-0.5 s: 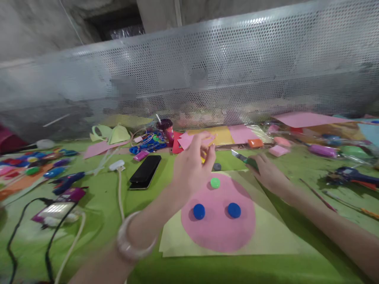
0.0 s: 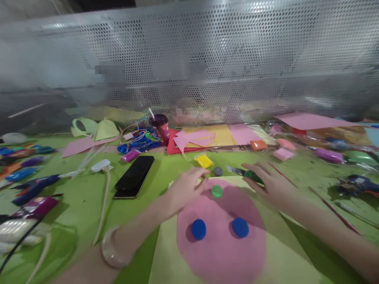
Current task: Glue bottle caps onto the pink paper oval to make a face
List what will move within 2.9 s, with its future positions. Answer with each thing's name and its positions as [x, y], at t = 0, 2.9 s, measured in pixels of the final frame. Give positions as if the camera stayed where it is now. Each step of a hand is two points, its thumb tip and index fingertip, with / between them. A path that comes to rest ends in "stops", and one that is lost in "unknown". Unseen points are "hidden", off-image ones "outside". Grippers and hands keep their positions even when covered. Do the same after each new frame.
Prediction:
green round cap: [217, 191] [221, 200]
left hand: [206, 180]/[210, 176] [212, 199]/[217, 198]

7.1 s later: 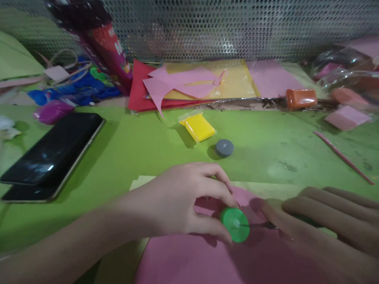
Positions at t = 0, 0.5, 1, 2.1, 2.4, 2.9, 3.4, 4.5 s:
green utility knife: hidden hidden [276, 192] [338, 178] [341, 177] [339, 175] [335, 175] [340, 177]
black smartphone: [53, 149] [53, 149] [53, 149] [53, 149] outside [13, 162] outside hidden
green round cap: [235, 224] [236, 224] [235, 220] [233, 207] stops
left hand: [235, 244]/[240, 217] [233, 242]/[239, 216] [237, 247]/[241, 216] [35, 132]/[71, 116] [79, 120]/[79, 109] [97, 135]/[85, 106] [71, 102]/outside unknown

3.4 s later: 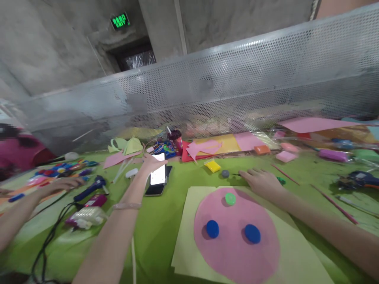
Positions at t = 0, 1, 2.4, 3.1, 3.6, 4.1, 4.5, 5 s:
green utility knife: [269, 179] [271, 179] [276, 177] [272, 176] [252, 168] stops
black smartphone: [158, 170] hidden [158, 180] stops
yellow clay packet: [213, 166] [213, 166] [214, 166] [202, 156] [221, 180] [230, 172] [222, 178] [204, 171]
right hand: [250, 177]/[241, 173] [249, 178]/[240, 172] [246, 174]/[243, 170] [243, 169]/[242, 166] [228, 174]/[223, 169] [240, 167]/[235, 169] [232, 165]/[229, 173] [255, 151]/[254, 147]

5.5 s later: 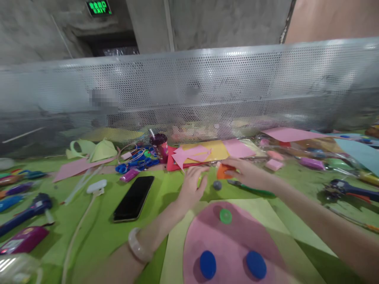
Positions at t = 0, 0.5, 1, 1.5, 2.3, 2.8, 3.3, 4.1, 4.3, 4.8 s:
orange clay packet: [224, 171] [225, 184] [221, 176] [214, 180] [216, 180] [215, 177] [215, 181] stops
left hand: [205, 176]/[209, 171] [216, 183]/[219, 185] [217, 185]/[215, 187] [220, 186]/[216, 188] [222, 185]/[219, 189] [220, 185]/[217, 188] [220, 187]/[218, 190] stops
right hand: [228, 169]/[220, 166] [234, 183]/[217, 176] [225, 184]/[223, 180] [224, 189]/[219, 190] [225, 186]/[220, 189] [221, 188]/[219, 187] [225, 186]/[220, 190] stops

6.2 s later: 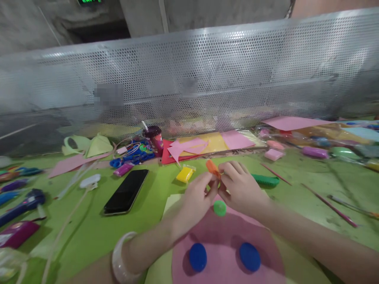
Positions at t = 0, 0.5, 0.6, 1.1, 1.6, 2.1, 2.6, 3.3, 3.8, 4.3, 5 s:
orange clay packet: [213, 168] [211, 168] [212, 167] [215, 167] [214, 168] [213, 169] [213, 176] [211, 185] [207, 181] [203, 178] [200, 177]
left hand: [218, 183]/[219, 188] [216, 182]/[217, 188] [216, 182]/[217, 189] [217, 184]/[217, 192] [217, 182]/[221, 189] [215, 183]/[217, 191] [216, 186]/[214, 185] [217, 186]/[218, 175] [215, 184]/[213, 169] [212, 180]/[207, 161] [212, 180]/[208, 162]
right hand: [222, 182]/[220, 184] [220, 180]/[220, 179] [217, 182]/[218, 179] [217, 184]/[216, 183] [216, 183]/[220, 182] [221, 183]/[223, 186] [227, 175]/[229, 181] [225, 175]/[232, 187] [222, 176]/[220, 174] [225, 183]/[223, 163] [215, 193]/[207, 169]

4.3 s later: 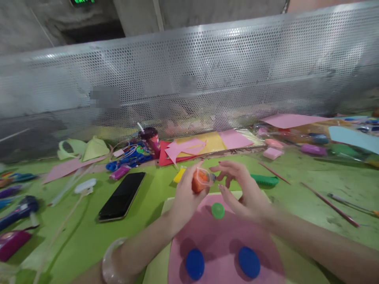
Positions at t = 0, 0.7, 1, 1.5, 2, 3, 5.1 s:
left hand: [210, 182]/[204, 163] [209, 182]/[205, 163] [209, 183]/[209, 164] [209, 184]/[212, 168] [209, 180]/[208, 165] [209, 187]/[210, 172] [211, 186]/[212, 182]
right hand: [222, 185]/[220, 165] [212, 196]/[203, 171] [214, 183]/[210, 186] [214, 184]/[209, 188] [215, 181]/[213, 180] [212, 184]/[208, 183] [232, 162]/[232, 166]

